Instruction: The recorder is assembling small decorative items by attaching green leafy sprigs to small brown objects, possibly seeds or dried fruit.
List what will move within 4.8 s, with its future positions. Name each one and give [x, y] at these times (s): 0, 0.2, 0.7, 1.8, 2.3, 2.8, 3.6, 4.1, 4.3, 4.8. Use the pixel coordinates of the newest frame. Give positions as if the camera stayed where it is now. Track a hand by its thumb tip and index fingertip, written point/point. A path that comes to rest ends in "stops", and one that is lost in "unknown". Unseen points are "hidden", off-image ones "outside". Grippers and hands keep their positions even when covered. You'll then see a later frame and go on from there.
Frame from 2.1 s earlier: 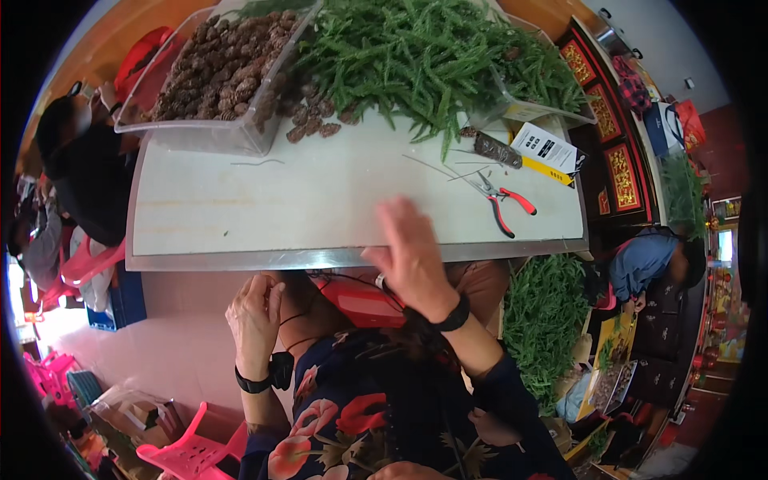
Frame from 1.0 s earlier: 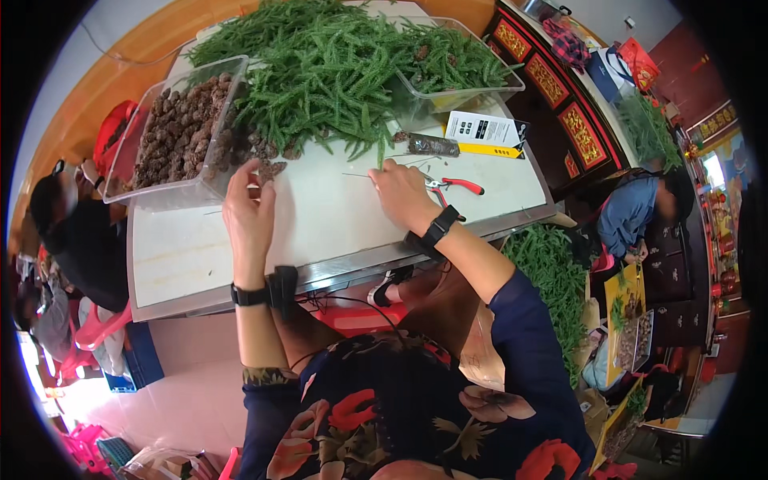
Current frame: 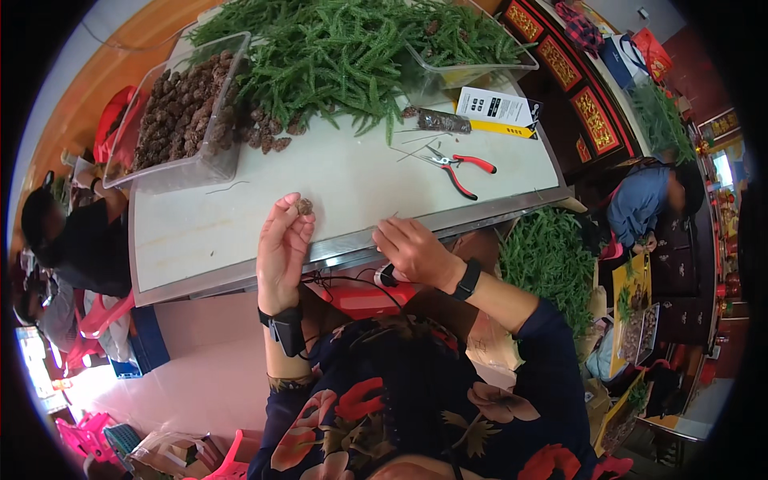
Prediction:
small brown pine cone: [305, 206] [303, 203] [306, 78] [329, 47] [338, 48] [344, 51] [348, 54] [357, 54] stops
thin piece of wire: [391, 220] [390, 222] hidden [331, 54] [345, 53] [352, 54] [357, 56] [362, 57] stops
left hand: [288, 208]/[293, 198] [286, 207]/[292, 197] [287, 87]/[300, 69] [323, 50]/[327, 41] [332, 50]/[335, 42] [338, 52]/[341, 46] [341, 49]/[349, 50] [349, 50]/[355, 51] stops
right hand: [386, 249]/[380, 238] [390, 254]/[385, 244] [397, 100]/[395, 93] [344, 47]/[343, 43] [352, 50]/[353, 45] [358, 51]/[360, 46] [366, 54]/[367, 49] [370, 55]/[372, 49] stops

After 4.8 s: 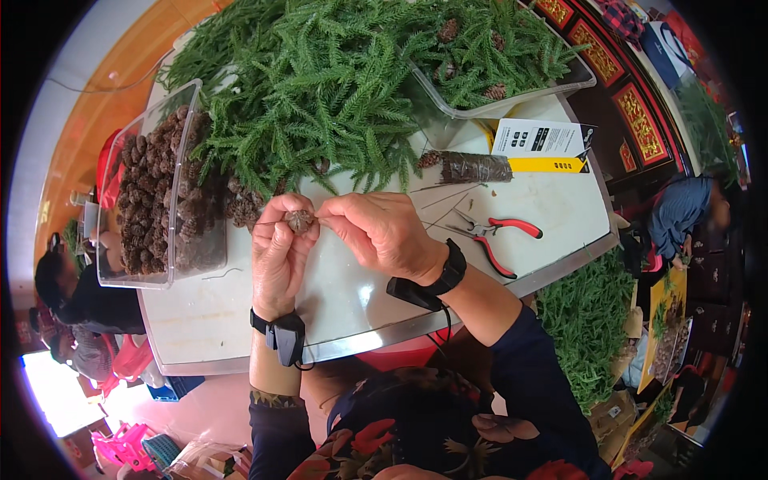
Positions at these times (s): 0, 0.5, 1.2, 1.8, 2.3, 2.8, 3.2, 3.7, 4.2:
small brown pine cone: [300, 221] [304, 236] [291, 227] [298, 235] [296, 242] [283, 241] [292, 242] [295, 236] [299, 237]
thin piece of wire: [316, 217] [300, 234] [295, 219] [303, 223] [306, 224] [293, 223] [306, 222] [311, 219] [307, 215]
left hand: [276, 226]/[297, 203] [282, 245]/[303, 222] [264, 223]/[288, 210] [272, 229]/[293, 217] [278, 230]/[287, 225] [273, 232]/[272, 229] [282, 233]/[284, 230] [277, 222]/[295, 219] [283, 222]/[293, 222]
right hand: [331, 219]/[327, 212] [332, 227]/[333, 218] [326, 220]/[322, 211] [328, 213]/[326, 211] [326, 216]/[327, 213] [310, 229]/[301, 215] [312, 222]/[302, 205] [322, 215]/[319, 209] [321, 211]/[313, 198]

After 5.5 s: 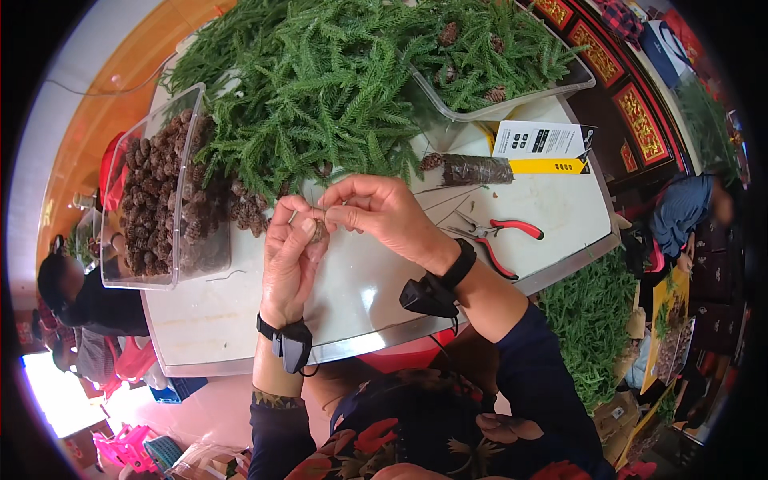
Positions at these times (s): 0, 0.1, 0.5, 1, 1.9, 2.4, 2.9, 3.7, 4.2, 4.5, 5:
small brown pine cone: [318, 230] [320, 232] [331, 232] [331, 232] [330, 232] [331, 232] [335, 234] [360, 335] outside outside outside
thin piece of wire: [319, 209] [321, 208] [332, 203] [337, 206] [332, 204] [334, 207] [335, 207] [355, 294] outside outside outside
left hand: [307, 220]/[304, 205] [309, 221]/[306, 204] [324, 220]/[317, 201] [340, 219]/[327, 200] [322, 220]/[310, 195] [320, 217]/[317, 197] [327, 220]/[342, 213] [339, 315]/[362, 312] outside outside outside
right hand: [331, 218]/[322, 203] [330, 218]/[322, 200] [336, 217]/[337, 185] [343, 214]/[343, 207] [338, 212]/[332, 205] [334, 220]/[337, 218] [337, 216]/[340, 216] [359, 309]/[364, 310] outside outside outside

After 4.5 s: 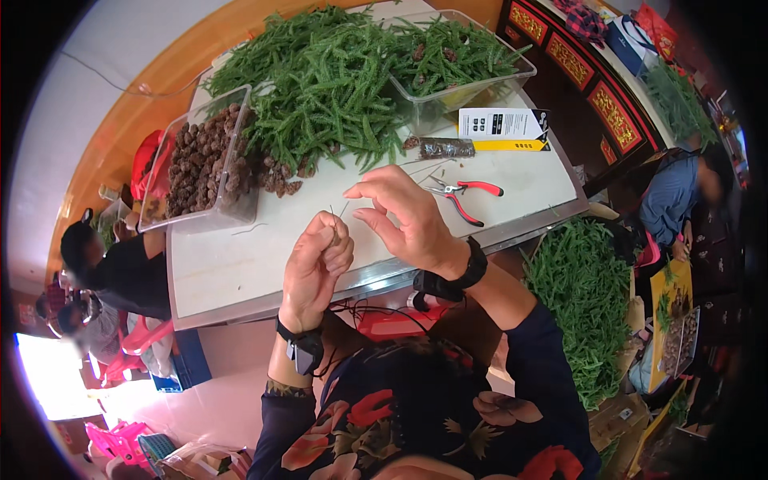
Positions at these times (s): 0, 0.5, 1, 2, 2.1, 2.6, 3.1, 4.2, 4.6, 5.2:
small brown pine cone: [336, 238] [330, 258] [325, 274] [339, 259] [337, 265] [341, 276] [324, 260] [304, 289] [313, 272] [379, 242]
thin piece of wire: [337, 216] [314, 253] [324, 264] [344, 252] [339, 256] [347, 271] [324, 251] [306, 273] [314, 256] [380, 223]
left hand: [328, 227]/[337, 233] [313, 253]/[316, 260] [320, 267]/[326, 263] [335, 258]/[324, 236] [333, 262]/[328, 242] [342, 272]/[330, 250] [319, 260]/[312, 243] outside outside [162, 208]/[200, 226]
right hand: [362, 211]/[356, 194] [326, 256]/[319, 248] [335, 268]/[332, 264] [365, 240]/[358, 231] [357, 255]/[347, 251] [352, 270]/[348, 264] [347, 263]/[347, 260] [306, 275]/[305, 276] [317, 257]/[313, 257] [385, 227]/[377, 232]

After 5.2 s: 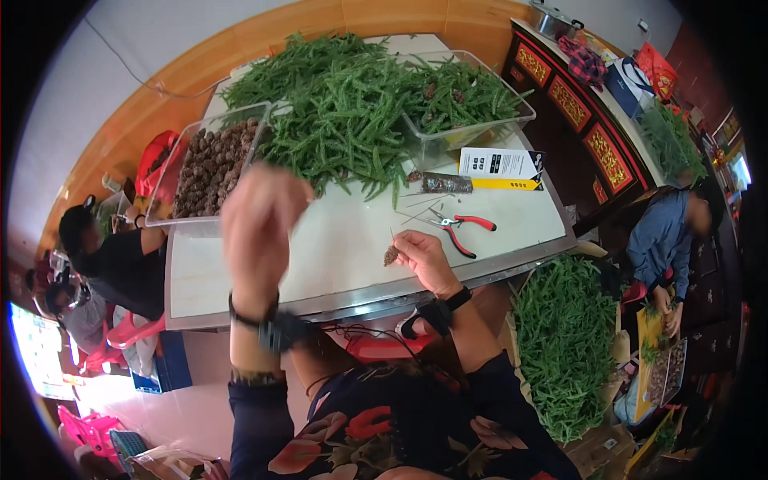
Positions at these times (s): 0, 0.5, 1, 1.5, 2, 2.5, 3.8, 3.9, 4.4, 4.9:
small brown pine cone: [391, 254] [397, 267] [375, 258] [365, 254] [360, 251] [313, 277] [342, 284] [341, 283] [342, 282] [347, 280]
thin piece of wire: [394, 239] [399, 248] [376, 241] [365, 239] [361, 236] hidden hidden hidden hidden hidden
green leafy sprig: hidden hidden [275, 157] [284, 201] [293, 229] [309, 250] [343, 265] stops
left hand: [263, 190]/[284, 211] [321, 125]/[312, 115] [274, 161]/[264, 138] [268, 197]/[261, 182] [279, 236]/[272, 223] [305, 264]/[297, 253] [332, 275]/[335, 269] [330, 274]/[335, 269] [323, 271]/[327, 270] [340, 279]/[339, 274]
right hand: [398, 243]/[390, 247] [404, 253]/[395, 257] [382, 245]/[376, 249] [370, 242]/[364, 243] [365, 239]/[361, 242] [316, 269]/[318, 265] [349, 272]/[352, 270] [348, 273]/[351, 270] [344, 288]/[343, 275] [350, 285]/[351, 274]

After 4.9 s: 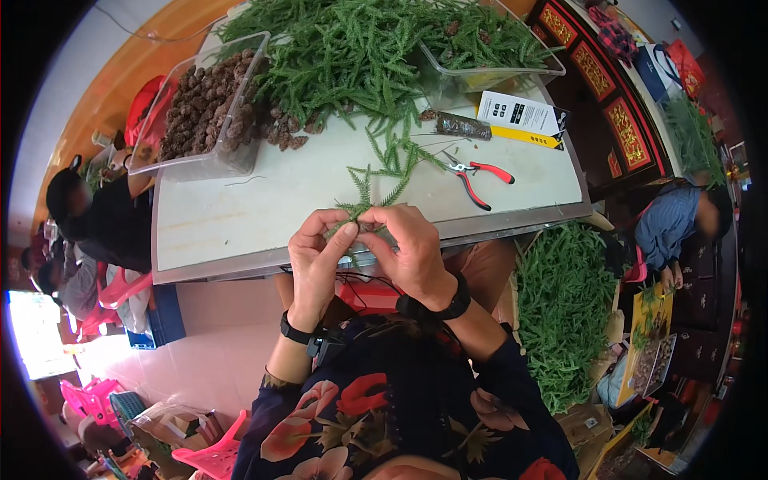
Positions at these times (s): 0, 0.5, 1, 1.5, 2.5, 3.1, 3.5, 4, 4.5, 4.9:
small brown pine cone: [361, 227] [359, 232] [372, 232] [378, 235] [389, 240] [381, 248] [388, 252] [398, 256] [407, 261] [404, 264]
green leafy sprig: [361, 208] [357, 211] [367, 215] [373, 231] [393, 224] [384, 231] [383, 233] [397, 246] [410, 268] [408, 267]
left hand: [351, 226]/[349, 218] [347, 232]/[340, 228] [362, 229]/[355, 224] [375, 242]/[369, 238] [375, 232]/[372, 229] [373, 239]/[366, 234] [374, 240]/[367, 236] [389, 246]/[386, 240] [397, 247]/[397, 244] [395, 249]/[395, 246]
right hand: [365, 234]/[368, 219] [364, 240]/[370, 236] [371, 242]/[380, 232] [389, 228]/[394, 213] [392, 256]/[404, 245] [376, 260]/[385, 257] [375, 263]/[385, 259] [402, 227]/[401, 216] [413, 241]/[408, 242] [405, 239]/[405, 238]

